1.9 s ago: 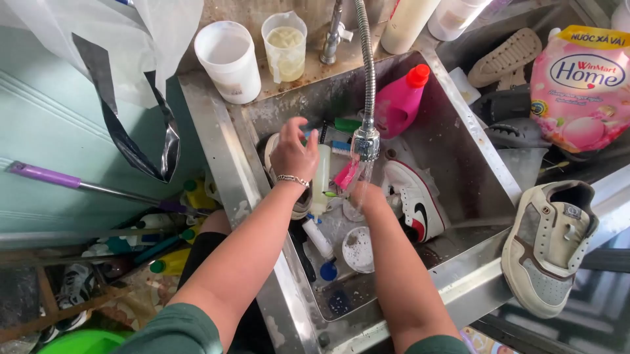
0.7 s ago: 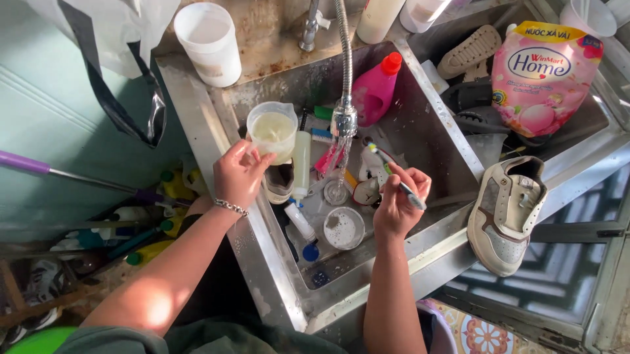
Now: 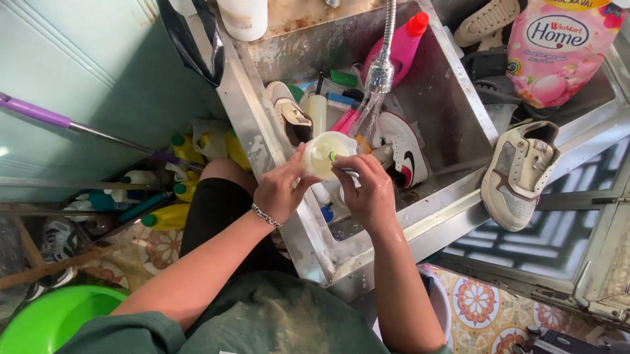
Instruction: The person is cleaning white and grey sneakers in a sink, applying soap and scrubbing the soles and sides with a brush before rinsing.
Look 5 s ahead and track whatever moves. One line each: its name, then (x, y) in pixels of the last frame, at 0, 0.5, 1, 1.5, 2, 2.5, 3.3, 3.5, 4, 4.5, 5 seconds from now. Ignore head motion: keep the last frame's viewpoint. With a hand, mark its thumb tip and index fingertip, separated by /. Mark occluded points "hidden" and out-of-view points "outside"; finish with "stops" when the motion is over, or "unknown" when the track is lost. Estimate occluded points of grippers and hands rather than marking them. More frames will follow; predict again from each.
clear plastic measuring cup: (328, 155) (327, 151) (328, 149) (328, 148) (308, 101) (314, 30) (308, 16) (306, 13) (302, 5) stops
green and black toothbrush: (343, 164) (371, 155) (413, 135) (510, 87) (488, 106) (351, 150) (378, 136) (378, 127) (374, 137) hidden hidden
bunch of white shoelaces: (325, 155) (322, 152) (357, 124) (427, 78) (416, 97) (344, 150) (356, 136) (356, 136) (356, 136) (348, 149) (343, 157)
left hand: (319, 177)/(301, 180) (317, 175)/(299, 179) (316, 173)/(299, 176) (307, 170)/(299, 174) (304, 125)/(287, 131) (314, 54)/(300, 62) (302, 33)/(280, 22) (342, 66)/(335, 59) (361, 118)/(359, 114) (355, 111)/(344, 91) (345, 101)/(339, 92)
right hand: (337, 166)/(336, 167) (381, 148)/(378, 148) (434, 134)/(430, 132) (541, 83)/(532, 97) (510, 102)/(505, 107) (357, 161)/(348, 154) (375, 142)/(377, 137) (374, 144)/(381, 134) (378, 142)/(378, 123) (339, 159)/(342, 158) (349, 160)/(349, 159)

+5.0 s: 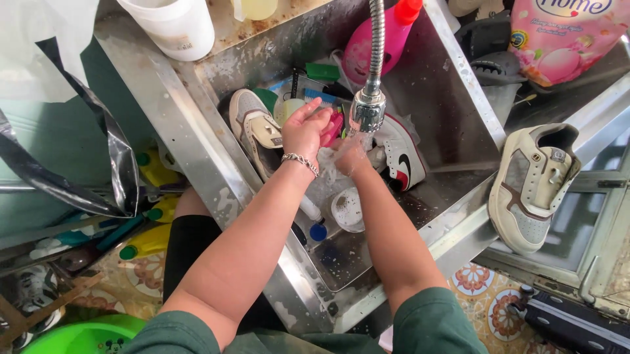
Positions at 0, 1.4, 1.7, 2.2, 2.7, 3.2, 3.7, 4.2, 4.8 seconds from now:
bunch of white shoelaces: (333, 169) (367, 157) (356, 153) (368, 153) (367, 148) (371, 152) (375, 156) (369, 157) hidden
left hand: (329, 113)/(320, 100) (345, 119)/(353, 122) (325, 115)/(322, 104) (326, 114)/(344, 119) (343, 114)/(345, 111) (345, 128)/(346, 131) (303, 103)/(324, 102) (321, 102)/(346, 113) (344, 101)/(348, 97)
right hand: (338, 158)/(339, 156) (354, 129)/(346, 124) (351, 132)/(338, 126) (354, 131)/(343, 122) (380, 126)/(364, 132) (340, 131)/(330, 124) (359, 124)/(350, 125) (350, 123)/(337, 126) (338, 137)/(333, 133)

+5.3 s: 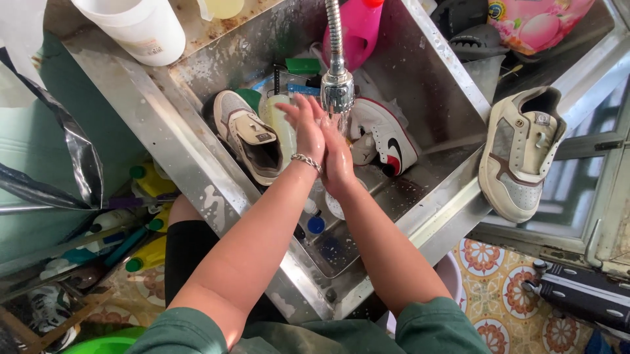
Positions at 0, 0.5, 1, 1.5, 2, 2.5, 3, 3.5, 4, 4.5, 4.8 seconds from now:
bunch of white shoelaces: hidden (338, 140) (339, 190) hidden hidden hidden (334, 174) hidden hidden hidden hidden
left hand: (296, 93)/(277, 103) (299, 102)/(299, 108) (322, 116)/(323, 109) (319, 118)/(320, 113) (338, 122)/(362, 135) (345, 145)/(364, 138) (321, 135)/(351, 118) (329, 145)/(361, 139) (332, 153)/(356, 143) (332, 158)/(347, 134) (315, 144)/(333, 125)
right hand: (321, 113)/(310, 99) (344, 108)/(333, 130) (329, 204)/(338, 196) (341, 203)/(339, 198) (368, 141)/(352, 122) (355, 139)/(364, 100) (338, 173)/(348, 133) (298, 198)/(317, 143) (339, 170)/(346, 124) (306, 194)/(306, 153) (318, 193)/(322, 154)

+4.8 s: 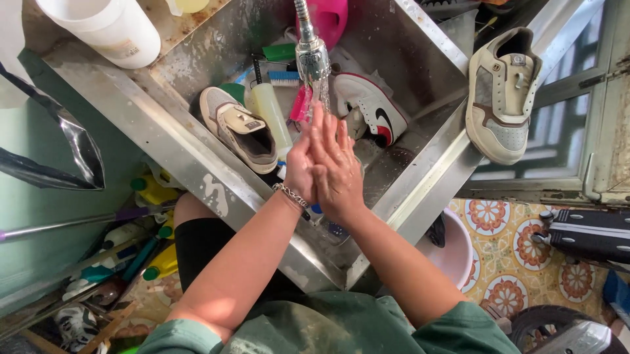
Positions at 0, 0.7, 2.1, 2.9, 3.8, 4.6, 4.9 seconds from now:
bunch of white shoelaces: hidden hidden (302, 167) (324, 122) (249, 87) (316, 149) (332, 146)
squeeze bottle of yellow soap: (271, 118) (271, 118) (271, 118) (271, 118) hidden (403, 82) (409, 86)
left hand: (304, 122)/(319, 102) (296, 124)/(319, 101) (296, 117)/(313, 99) (263, 106)/(286, 99) (237, 69)/(246, 63) (311, 125)/(320, 128) (327, 117)/(340, 125)
right hand: (314, 167)/(312, 129) (308, 169)/(303, 130) (299, 179)/(294, 139) (316, 95)/(320, 102) (271, 118)/(278, 120) (398, 78)/(383, 77) (388, 88)/(388, 79)

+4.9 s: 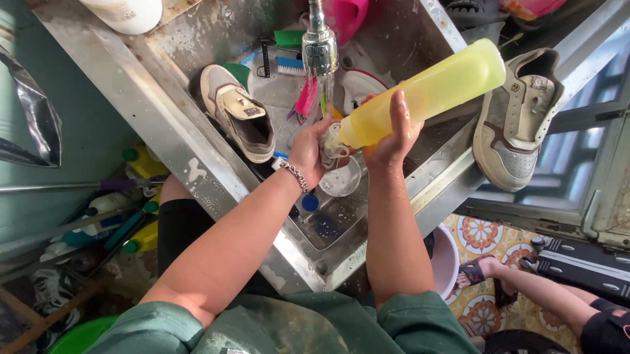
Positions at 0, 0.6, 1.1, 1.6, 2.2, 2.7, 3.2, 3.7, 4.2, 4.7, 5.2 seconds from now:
bunch of white shoelaces: (333, 146) (289, 128) (268, 94) hidden hidden (327, 121) (317, 101) (336, 127) (327, 147) (326, 143) (325, 139)
squeeze bottle of yellow soap: (421, 94) (358, 98) (293, 88) (246, 66) stops
left hand: (331, 115)/(344, 124) (253, 84)/(277, 114) (253, 83)/(276, 89) (323, 110)/(319, 96) (321, 99)/(312, 78) (268, 100)/(284, 102) (298, 92)/(324, 93) (324, 99)/(349, 94) (316, 115)/(337, 95) (287, 108)/(313, 92) (285, 111)/(307, 103)
right hand: (398, 93)/(400, 83) (349, 81)/(353, 98) (295, 73)/(291, 84) (300, 100)/(297, 91) (325, 102)/(321, 85) (339, 108)/(336, 95) (323, 85)/(313, 80) (336, 109)/(343, 77) (330, 126)/(341, 84) (293, 165)/(296, 126) (327, 127)/(322, 103)

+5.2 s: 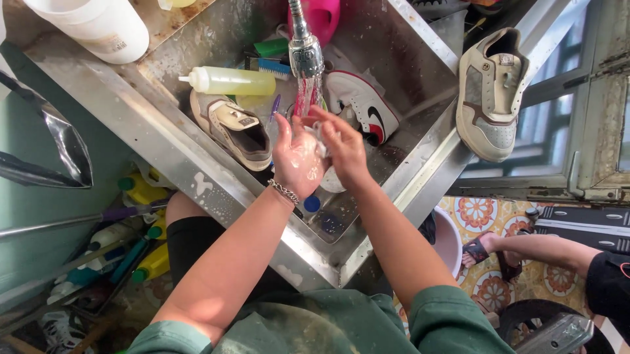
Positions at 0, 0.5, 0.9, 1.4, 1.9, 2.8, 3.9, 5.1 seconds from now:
bunch of white shoelaces: (319, 141) (312, 123) (303, 112) (314, 104) (314, 101) (313, 101) (313, 89) (322, 165)
left hand: (278, 119)/(296, 110) (280, 109)/(295, 111) (272, 88)/(292, 81) (288, 83)/(317, 83) (295, 83)/(320, 85) (300, 88)/(324, 71) (298, 82)/(314, 100) (308, 110)/(302, 97)
right hand: (320, 129)/(312, 107) (319, 90)/(311, 108) (305, 96)/(302, 94) (329, 89)/(319, 76) (367, 92)/(366, 79) (348, 84)/(334, 80) (337, 69)/(320, 88) (319, 172)/(321, 167)

